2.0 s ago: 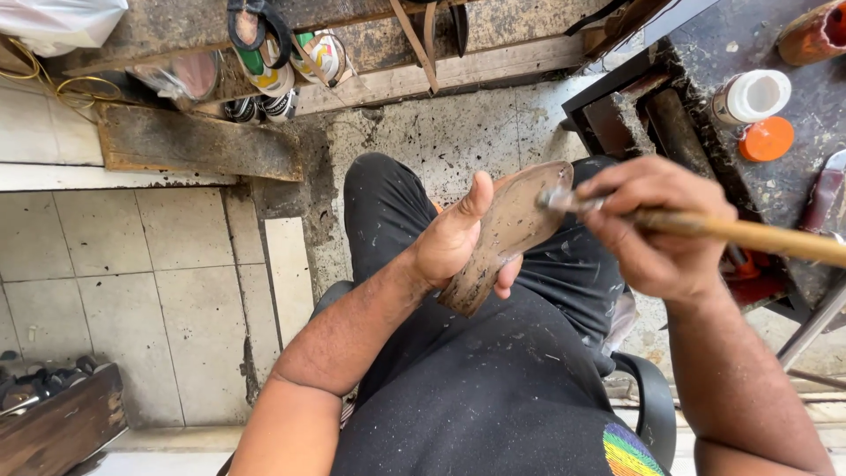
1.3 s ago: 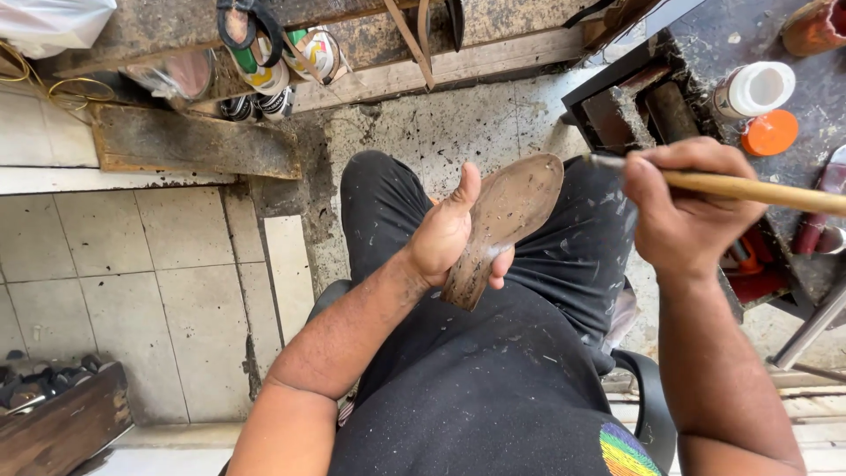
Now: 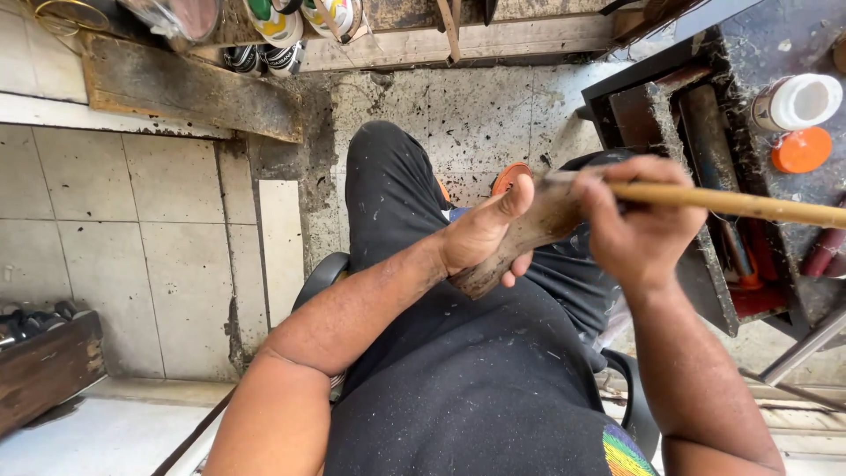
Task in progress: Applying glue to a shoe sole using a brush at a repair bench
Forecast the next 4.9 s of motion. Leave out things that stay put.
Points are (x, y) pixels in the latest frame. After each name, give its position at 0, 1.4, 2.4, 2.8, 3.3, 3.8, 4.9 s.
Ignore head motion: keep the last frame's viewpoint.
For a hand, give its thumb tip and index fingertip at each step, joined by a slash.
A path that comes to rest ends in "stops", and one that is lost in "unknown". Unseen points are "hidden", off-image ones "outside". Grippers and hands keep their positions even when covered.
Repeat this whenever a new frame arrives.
brown shoe sole: (526, 230) (525, 212) (516, 214) (523, 224) (516, 213) (521, 227) (547, 216)
long wooden-handled glue brush: (701, 200) (705, 240) (753, 190) (744, 170) (707, 273) (804, 206) outside
left hand: (523, 181)/(585, 194) (500, 149)/(566, 190) (488, 157)/(556, 201) (494, 179)/(562, 188) (488, 155)/(555, 198) (505, 171)/(551, 193) (538, 230)/(554, 202)
right hand: (580, 177)/(611, 175) (589, 208)/(598, 215) (641, 155)/(662, 162) (625, 159)/(654, 153) (594, 223)/(593, 236) (683, 154)/(709, 168) outside

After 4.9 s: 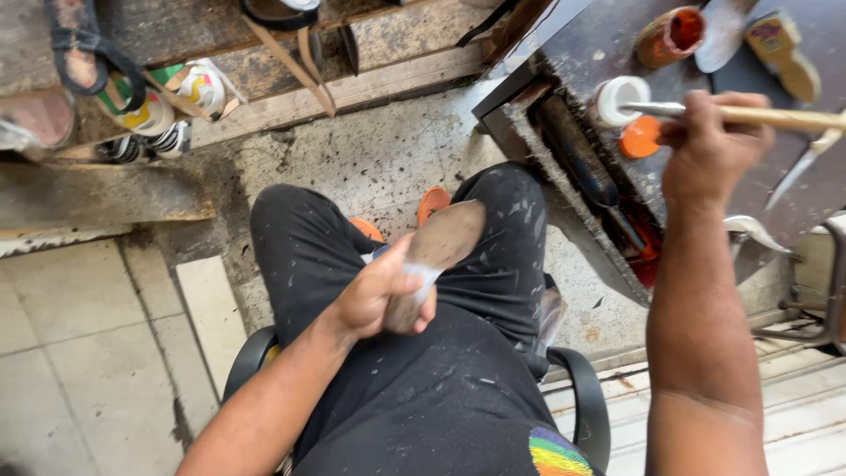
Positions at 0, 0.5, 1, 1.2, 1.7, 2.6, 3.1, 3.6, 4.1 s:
brown shoe sole: (432, 259) (503, 239) (500, 236) stops
long wooden-handled glue brush: (747, 115) (644, 232) (632, 204) (632, 202) (633, 198) (645, 250) (642, 269) (634, 279) (630, 268)
left hand: (422, 279)/(439, 241) (518, 202)/(532, 229) (476, 261)/(498, 227) (481, 248)/(498, 223) (477, 228)/(498, 236) (473, 227)/(498, 246) (476, 225)/(498, 257) (475, 220)/(493, 263) (476, 214)/(496, 260)
right hand: (701, 96)/(712, 108) (549, 216)/(569, 213) (546, 200)/(568, 201) (547, 199)/(567, 201) (540, 209)/(558, 207) (553, 227)/(573, 232) (544, 236)/(564, 245) (527, 242)/(545, 253) (519, 243)/(534, 256)

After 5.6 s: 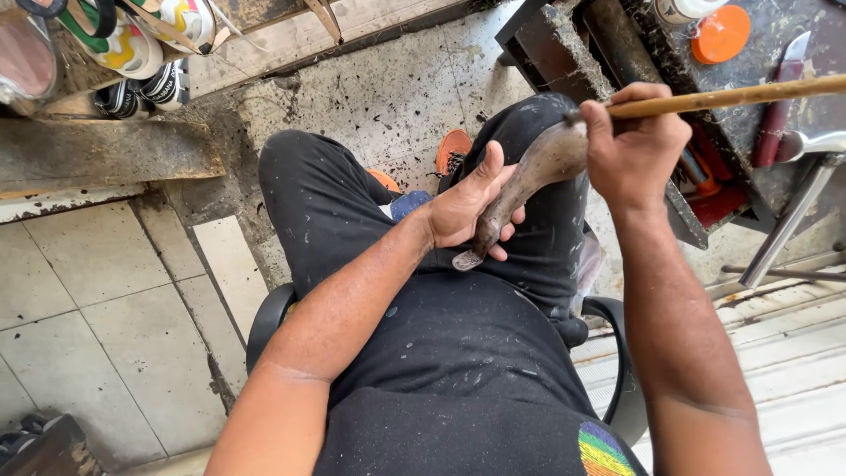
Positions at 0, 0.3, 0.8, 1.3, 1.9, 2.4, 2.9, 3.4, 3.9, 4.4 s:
brown shoe sole: (526, 178) (526, 181) (524, 175) (530, 179) (565, 153) (560, 155) (559, 154) (557, 155) (569, 152) (569, 147)
long wooden-handled glue brush: (707, 99) (693, 179) (722, 190) (810, 118) outside (828, 50) (711, 153) (723, 128) (715, 187) (738, 177)
left hand: (492, 147)/(540, 179) (486, 145)/(543, 180) (475, 146)/(537, 177) (513, 175)/(531, 200) (523, 198)/(557, 163) (512, 192)/(531, 161) (531, 202)/(519, 167) (531, 208)/(512, 168) (529, 207)/(506, 167) (529, 204)/(505, 169)
right hand: (582, 104)/(610, 108) (559, 165)/(581, 171) (600, 159)/(623, 174) (722, 66)/(740, 75) outside (802, 9)/(819, 36) (579, 149)/(602, 143) (582, 132)/(608, 130) (597, 162)/(622, 166) (625, 144)/(644, 153)

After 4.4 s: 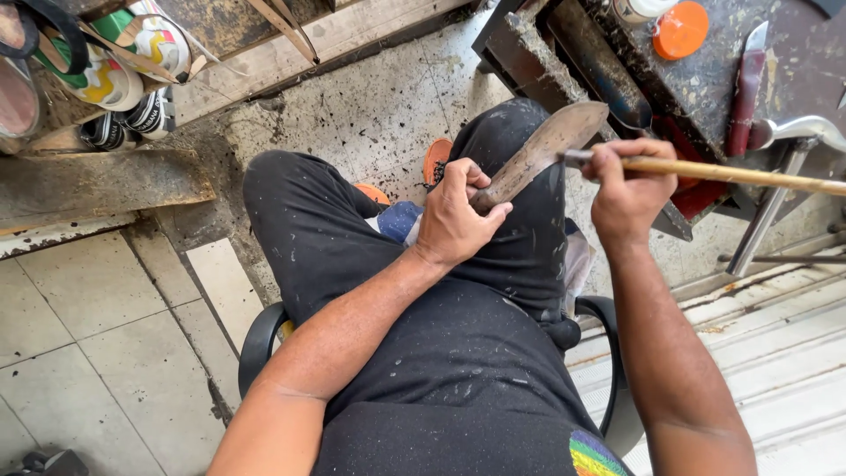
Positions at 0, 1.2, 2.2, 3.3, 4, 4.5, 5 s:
brown shoe sole: (539, 152) (531, 156) (521, 177) (474, 195) (467, 206) (458, 214) (439, 235)
long wooden-handled glue brush: (705, 172) (664, 179) (472, 137) (611, 207) (639, 142) (648, 143) outside
left hand: (505, 210)/(478, 177) (496, 202)/(475, 174) (514, 162)/(484, 94) (415, 164)/(494, 160) (408, 231)/(492, 161) (386, 245)/(484, 161) (346, 270)/(462, 174)
right hand: (594, 146)/(612, 154) (544, 156)/(563, 163) (524, 175)/(552, 154) (486, 220)/(502, 208) (526, 141)/(555, 138) (533, 152)/(559, 141) outside/(797, 6)

